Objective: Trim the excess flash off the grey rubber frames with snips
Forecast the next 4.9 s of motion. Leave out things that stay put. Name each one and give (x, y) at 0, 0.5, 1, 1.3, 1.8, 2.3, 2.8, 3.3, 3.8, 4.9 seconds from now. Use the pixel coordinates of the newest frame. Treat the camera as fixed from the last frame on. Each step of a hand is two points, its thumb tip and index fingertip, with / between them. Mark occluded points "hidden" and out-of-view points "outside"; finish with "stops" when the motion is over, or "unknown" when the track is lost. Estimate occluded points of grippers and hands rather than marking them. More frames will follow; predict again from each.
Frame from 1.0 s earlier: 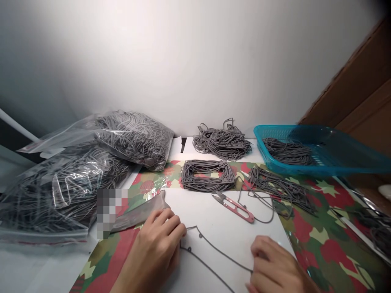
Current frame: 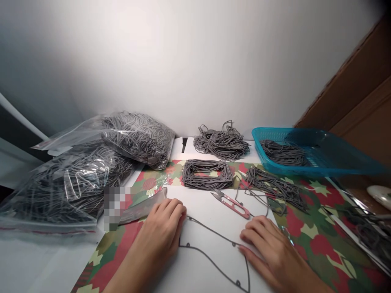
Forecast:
grey rubber frame: (214, 251) (211, 247) (211, 247) (211, 247) (217, 238) (214, 252) (213, 253) (213, 252) (218, 241) (205, 169)
left hand: (180, 214)/(185, 220) (178, 220)/(181, 215) (179, 218)/(182, 217) (178, 218)/(179, 222) (182, 240)/(185, 248) (179, 226)/(181, 229) (181, 227)/(181, 233) (182, 227)/(178, 232) (187, 222)/(186, 235) (186, 155)/(192, 153)
right hand: (247, 241)/(243, 246) (243, 252)/(235, 247) (244, 244)/(234, 242) (244, 244)/(238, 249) (262, 251)/(258, 257) (247, 247)/(244, 253) (246, 249)/(245, 257) (245, 252)/(243, 260) (253, 233)/(250, 232) (222, 170)/(218, 157)

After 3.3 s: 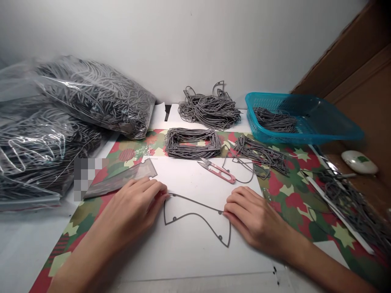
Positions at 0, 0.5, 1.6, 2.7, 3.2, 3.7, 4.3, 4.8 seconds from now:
grey rubber frame: (197, 214) (201, 206) (190, 137) (194, 141) (194, 141) hidden hidden hidden
grey rubber frame: (239, 168) (239, 168) (239, 168) (239, 168) (239, 168) (239, 169) (255, 167) (324, 165)
left hand: (165, 195)/(162, 200) (168, 191)/(167, 203) (165, 120)/(174, 119) (182, 138)/(179, 146) (180, 136)/(182, 142) (204, 155)/(208, 153) (243, 158)/(238, 147) (282, 137)/(259, 158)
right hand: (227, 212)/(225, 218) (236, 196)/(234, 195) (208, 138)/(205, 124) (207, 140)/(208, 147) (211, 137)/(208, 138) (223, 153)/(223, 148) (240, 144)/(234, 139) (284, 112)/(276, 123)

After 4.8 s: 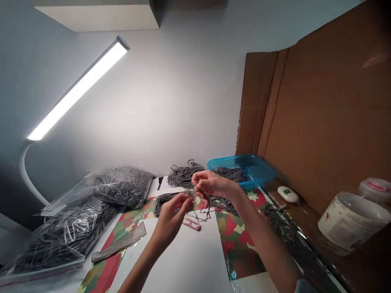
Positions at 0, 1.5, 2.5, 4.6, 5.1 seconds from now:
grey rubber frame: (199, 206) (165, 253) (168, 254) hidden hidden
left hand: (191, 197)/(191, 207) (128, 270)/(143, 261) (144, 237)/(143, 230) unknown
right hand: (191, 187)/(190, 191) (188, 240)/(185, 245) (187, 241)/(189, 230) unknown

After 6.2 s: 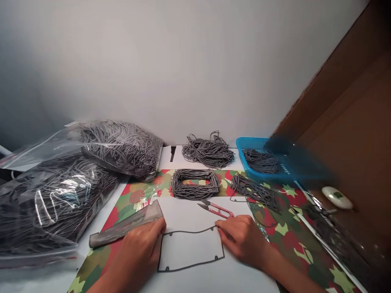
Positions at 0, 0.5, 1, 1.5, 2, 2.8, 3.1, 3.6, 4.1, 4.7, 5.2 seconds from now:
grey rubber frame: (191, 248) (193, 246) (193, 246) (192, 243) (196, 246) (196, 246) (196, 246) (196, 246) (198, 232) (194, 176) hidden
left hand: (154, 232)/(161, 238) (165, 231)/(168, 230) (163, 231)/(166, 228) (161, 232)/(164, 234) (162, 255)/(161, 262) (166, 237)/(169, 236) (167, 238)/(167, 239) (167, 237)/(168, 239) (177, 210)/(174, 217) (176, 168)/(175, 171) (181, 174)/(181, 173)
right hand: (221, 228)/(217, 231) (221, 227)/(219, 231) (221, 228)/(219, 230) (228, 226)/(224, 229) (230, 252)/(229, 254) (224, 228)/(225, 237) (223, 230)/(223, 236) (220, 229)/(222, 229) (220, 212)/(218, 212) (213, 168)/(216, 163) (238, 184)/(239, 180)

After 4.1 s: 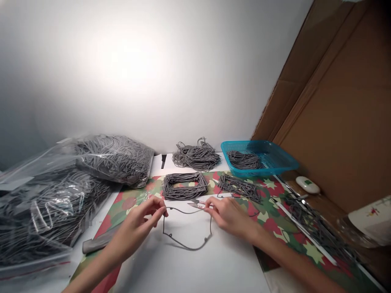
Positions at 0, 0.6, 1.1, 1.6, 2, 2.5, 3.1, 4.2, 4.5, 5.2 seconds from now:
grey rubber frame: (188, 227) (184, 180) hidden hidden hidden hidden hidden hidden hidden hidden
grey rubber frame: hidden hidden hidden hidden (220, 191) (203, 206) (202, 229) (193, 240) (194, 240) (188, 243)
left hand: (167, 207)/(165, 215) (166, 173)/(166, 176) (171, 178)/(171, 177) (168, 178)/(169, 176) (192, 203)/(197, 191) (182, 230)/(182, 235) (176, 233)/(171, 258) (165, 247)/(161, 263) (160, 265)/(163, 277) (164, 233)/(164, 244)
right hand: (208, 208)/(207, 209) (201, 170)/(203, 166) (223, 182)/(224, 179) (225, 184)/(226, 181) (215, 177)/(215, 181) (200, 192)/(201, 191) (212, 205)/(217, 207) (216, 221)/(211, 220) (221, 221)/(210, 218) (216, 226)/(213, 227)

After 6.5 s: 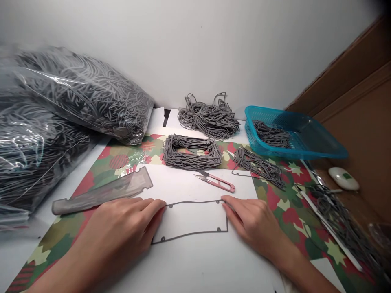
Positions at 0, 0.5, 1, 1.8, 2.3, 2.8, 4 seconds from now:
grey rubber frame: (191, 218) (196, 209) (199, 224) (198, 223) (198, 223) (199, 223) (184, 231)
left hand: (159, 210)/(156, 217) (149, 208)/(155, 209) (161, 239)/(146, 256) (159, 214)/(139, 252) (156, 215)/(137, 252) (160, 215)/(141, 252) (195, 250)/(203, 255)
right hand: (228, 205)/(223, 201) (241, 202)/(233, 202) (233, 223)/(236, 235) (233, 206)/(226, 209) (229, 208)/(222, 209) (230, 206)/(225, 210) (212, 250)/(207, 255)

